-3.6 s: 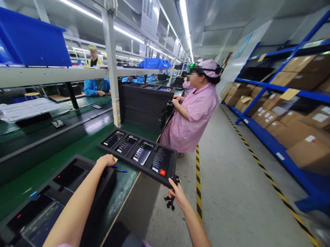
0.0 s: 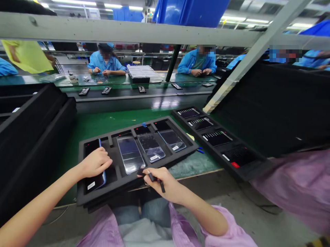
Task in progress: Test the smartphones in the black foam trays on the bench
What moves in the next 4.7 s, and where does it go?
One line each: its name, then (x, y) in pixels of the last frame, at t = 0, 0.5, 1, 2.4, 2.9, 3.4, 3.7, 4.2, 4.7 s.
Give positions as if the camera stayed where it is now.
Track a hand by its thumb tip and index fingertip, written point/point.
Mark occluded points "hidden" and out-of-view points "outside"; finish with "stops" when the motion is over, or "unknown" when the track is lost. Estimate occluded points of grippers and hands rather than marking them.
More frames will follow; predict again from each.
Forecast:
bunch of short adapter cables: (156, 181) (130, 208) (127, 206) (171, 168) (157, 183) (157, 183) (151, 184) (188, 166) (181, 169)
short red adapter cable: (185, 187) (131, 210) (128, 208) hidden (158, 183) (157, 183) (151, 182) (164, 172) (175, 164)
blue-edged smartphone with white label: (95, 167) (105, 175) (107, 175) (101, 180) stops
blue-edged smartphone with white label: (130, 154) (130, 154) (130, 154) (129, 156) (134, 158) (134, 158) (132, 158) (133, 162) (133, 162)
left hand: (113, 160)/(103, 168) (125, 165)/(113, 171) (125, 164)/(113, 172) (143, 156)/(138, 157) (147, 151)/(139, 151) (146, 152)/(139, 152) (147, 152)/(139, 154) (161, 144)/(161, 143) (171, 141)/(162, 145)
right hand: (145, 178)/(141, 181) (125, 203)/(120, 204) (124, 202)/(121, 203) (159, 158)/(158, 166) (145, 178)/(146, 178) (145, 178)/(146, 179) (142, 178)/(144, 178) (180, 156)/(181, 155) (175, 164)/(180, 173)

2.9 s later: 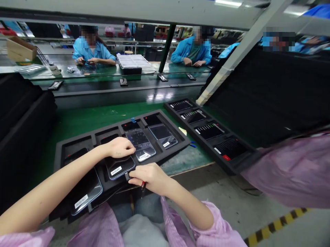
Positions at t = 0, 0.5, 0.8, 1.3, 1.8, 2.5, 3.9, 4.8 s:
bunch of short adapter cables: (143, 186) (142, 186) (137, 187) (179, 166) (173, 169) (175, 171) (212, 169) (205, 172)
short red adapter cable: (144, 185) (143, 186) (137, 185) (151, 173) (163, 162) (162, 163) (165, 175) (165, 175)
blue-edged smartphone with white label: (140, 142) (140, 142) (140, 142) (141, 146) (141, 144) (144, 147) (143, 150) (144, 147)
blue-edged smartphone with white label: (161, 132) (161, 132) (161, 132) (161, 132) (161, 132) (161, 132) (161, 132) (169, 134)
left hand: (134, 150)/(125, 151) (133, 150)/(125, 152) (134, 150)/(125, 154) (149, 141)/(150, 140) (160, 137)/(151, 141) (164, 144)/(155, 145) (165, 145)/(153, 149) (158, 134)/(178, 130)
right hand: (129, 181)/(132, 180) (128, 183)/(132, 181) (125, 181)/(130, 180) (168, 155)/(169, 154) (163, 162)/(169, 171) (165, 160)/(167, 177) (196, 159)/(190, 167) (199, 170)/(197, 175)

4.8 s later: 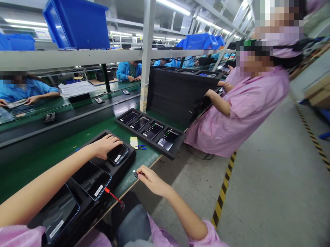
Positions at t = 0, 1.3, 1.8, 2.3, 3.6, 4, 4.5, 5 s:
bunch of short adapter cables: (137, 174) hidden hidden hidden (130, 169) stops
blue-edged smartphone with white label: (56, 213) (56, 213) (56, 213) (56, 213) (56, 213) (54, 208) (58, 207) (55, 206)
blue-edged smartphone with white label: (114, 152) (123, 157) (115, 151) (111, 152) (104, 149) (109, 155) stops
right hand: (137, 174)/(138, 178) (128, 166)/(131, 161) (129, 163)/(132, 153) (117, 151)/(121, 145) (104, 146)/(114, 145) (79, 184)/(88, 161) (77, 184)/(86, 163) (89, 180)/(89, 177)

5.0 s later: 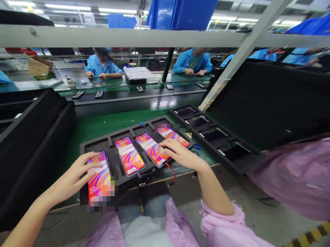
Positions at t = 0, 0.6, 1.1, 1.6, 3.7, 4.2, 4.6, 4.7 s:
left hand: (94, 172)/(102, 166) (127, 161)/(130, 160) (82, 165)/(87, 160) (76, 197)/(89, 187) (80, 195)/(82, 178) unknown
right hand: (162, 150)/(157, 148) (185, 131)/(180, 139) (178, 132)/(173, 140) (145, 160)/(138, 167) (189, 143)/(178, 145) (188, 143)/(178, 144) (185, 144)/(175, 145) (181, 146)/(171, 146)

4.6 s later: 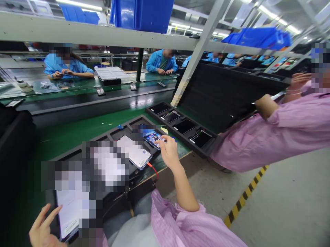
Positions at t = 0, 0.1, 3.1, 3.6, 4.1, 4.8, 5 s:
right hand: (162, 141)/(154, 143) (158, 143)/(150, 145) (169, 133)/(161, 134) (169, 133)/(160, 137) (163, 142)/(155, 138) (88, 211)/(84, 208) (87, 210)/(85, 208)

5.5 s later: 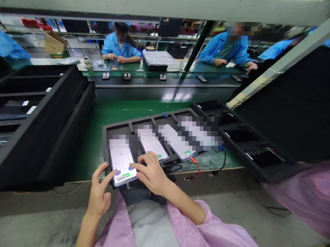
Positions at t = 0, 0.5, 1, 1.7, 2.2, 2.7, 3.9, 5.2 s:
left hand: (108, 195)/(116, 171) (109, 195)/(117, 172) (109, 196)/(116, 172) (108, 195)/(115, 172) (111, 190)/(117, 168) (109, 194)/(117, 173) (105, 196)/(114, 175) (112, 183)/(117, 174)
right hand: (137, 172)/(129, 167) (128, 157)/(129, 153) (130, 156)/(129, 149) (136, 173)/(131, 167) (131, 173)/(126, 163) (133, 173)/(130, 168) (127, 157)/(128, 152) (181, 157)/(167, 152)

